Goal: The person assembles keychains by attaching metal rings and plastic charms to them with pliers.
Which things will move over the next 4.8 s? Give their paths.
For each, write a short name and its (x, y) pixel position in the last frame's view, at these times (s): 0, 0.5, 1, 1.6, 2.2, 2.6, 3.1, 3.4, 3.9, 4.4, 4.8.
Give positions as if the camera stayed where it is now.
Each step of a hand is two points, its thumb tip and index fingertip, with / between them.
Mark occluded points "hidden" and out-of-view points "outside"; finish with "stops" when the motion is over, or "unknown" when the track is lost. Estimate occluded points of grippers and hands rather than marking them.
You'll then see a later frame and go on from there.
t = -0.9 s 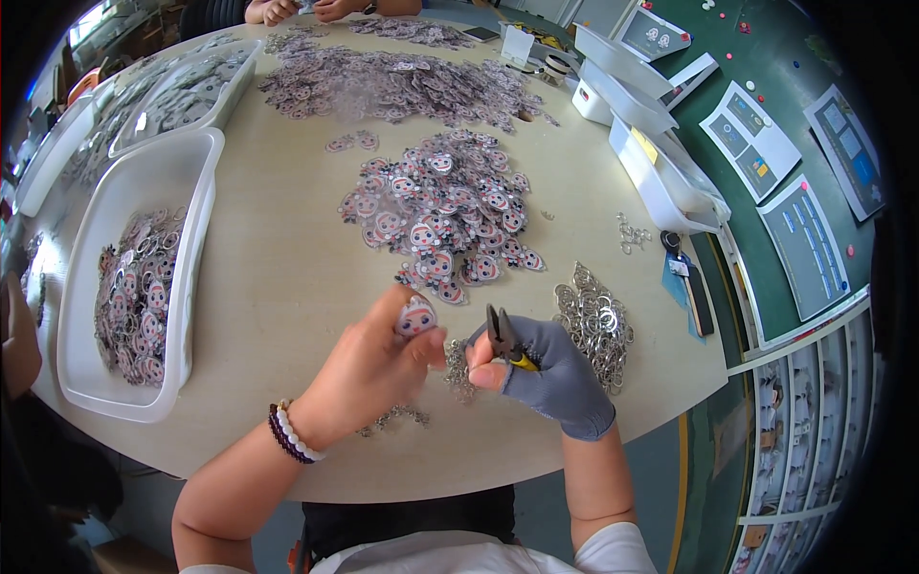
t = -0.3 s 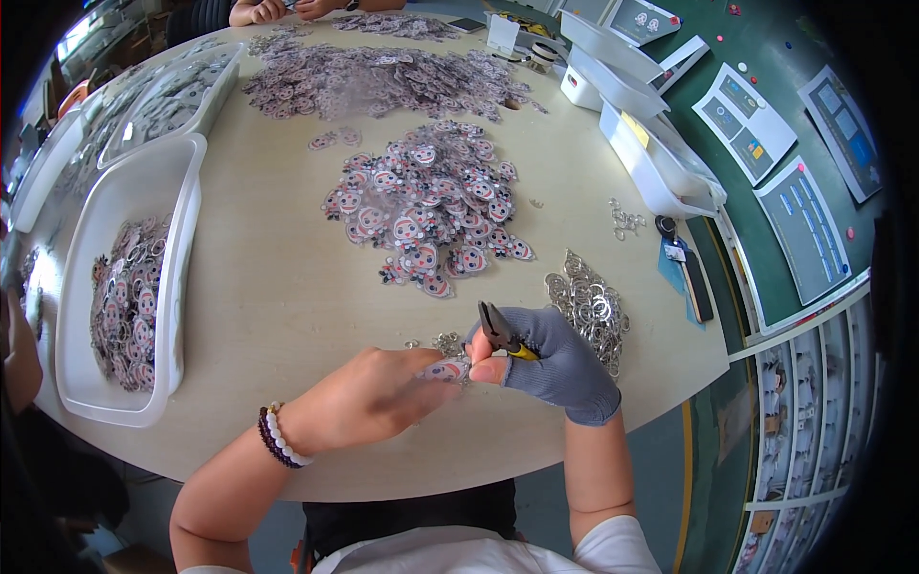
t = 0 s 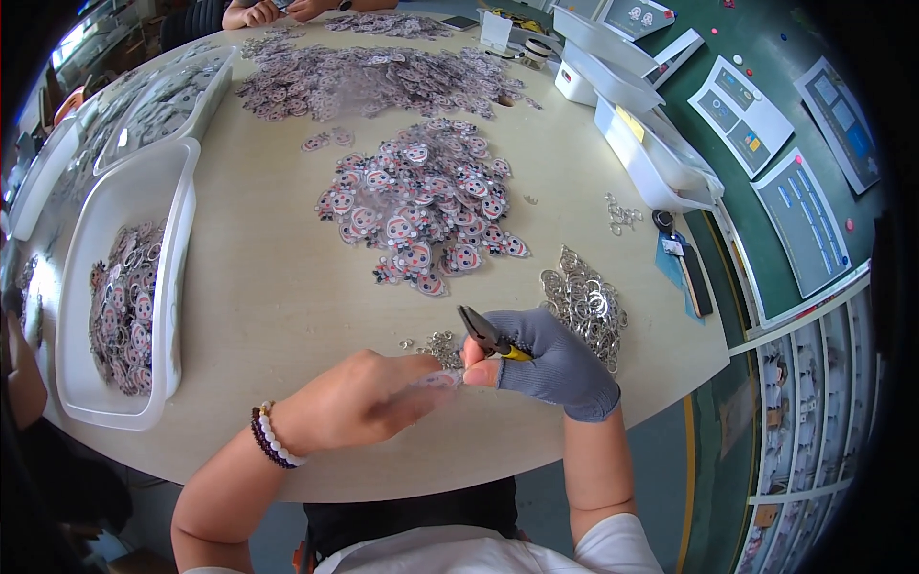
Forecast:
yellow-handled pliers: (491, 339) (526, 364) (553, 313) (569, 338) (566, 351) (515, 388) (532, 400) (506, 409) (496, 396) (410, 334) (406, 333)
silver key ring with chain: hidden hidden hidden (510, 369) (509, 379) (490, 390) hidden hidden hidden hidden hidden
small metal jump ring: (462, 375) hidden hidden (478, 388) (478, 392) (480, 387) (468, 381) (467, 381) (452, 363) hidden hidden
left hand: (431, 402)/(436, 386) (414, 384)/(429, 367) (421, 385)/(435, 369) (452, 406)/(463, 392) (452, 409)/(461, 392) (439, 410)/(467, 383) (427, 404)/(461, 373) (428, 401)/(464, 375) (423, 398)/(451, 372) (131, 283)/(117, 221) (373, 259)/(371, 230)
right hand: (463, 381)/(470, 368) (500, 367)/(521, 355) (562, 328)/(573, 316) (526, 373)/(533, 364) (523, 387)/(532, 374) (476, 393)/(492, 384) (507, 430)/(505, 367) (506, 429)/(502, 373) (495, 419)/(498, 389) (429, 349)/(427, 326) (419, 347)/(424, 325)

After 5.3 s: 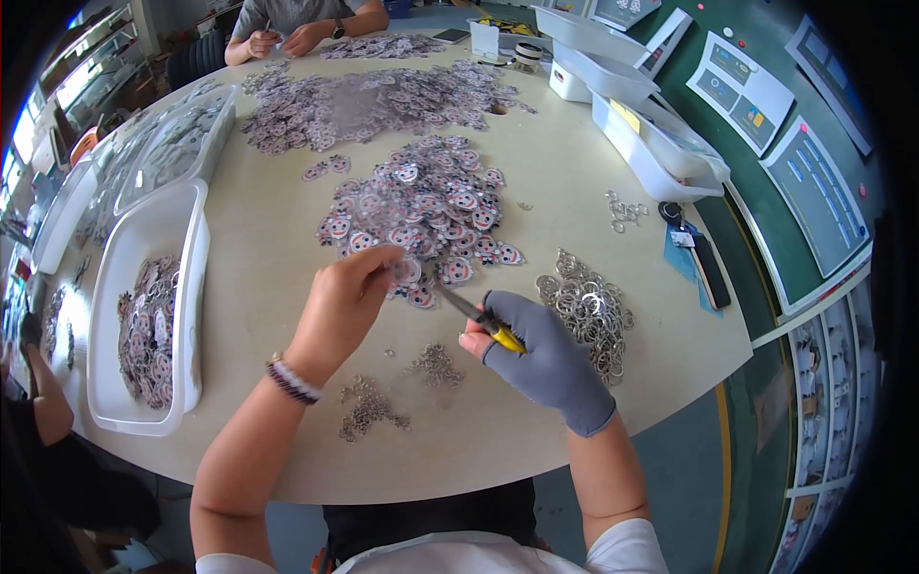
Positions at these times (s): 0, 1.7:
yellow-handled pliers: (487, 321) (596, 340)
pink cartoon plastic charm: (405, 270) (441, 390)
left hand: (379, 281)/(392, 251) (435, 393)/(449, 386)
right hand: (464, 343)/(476, 331) (575, 347)/(583, 344)

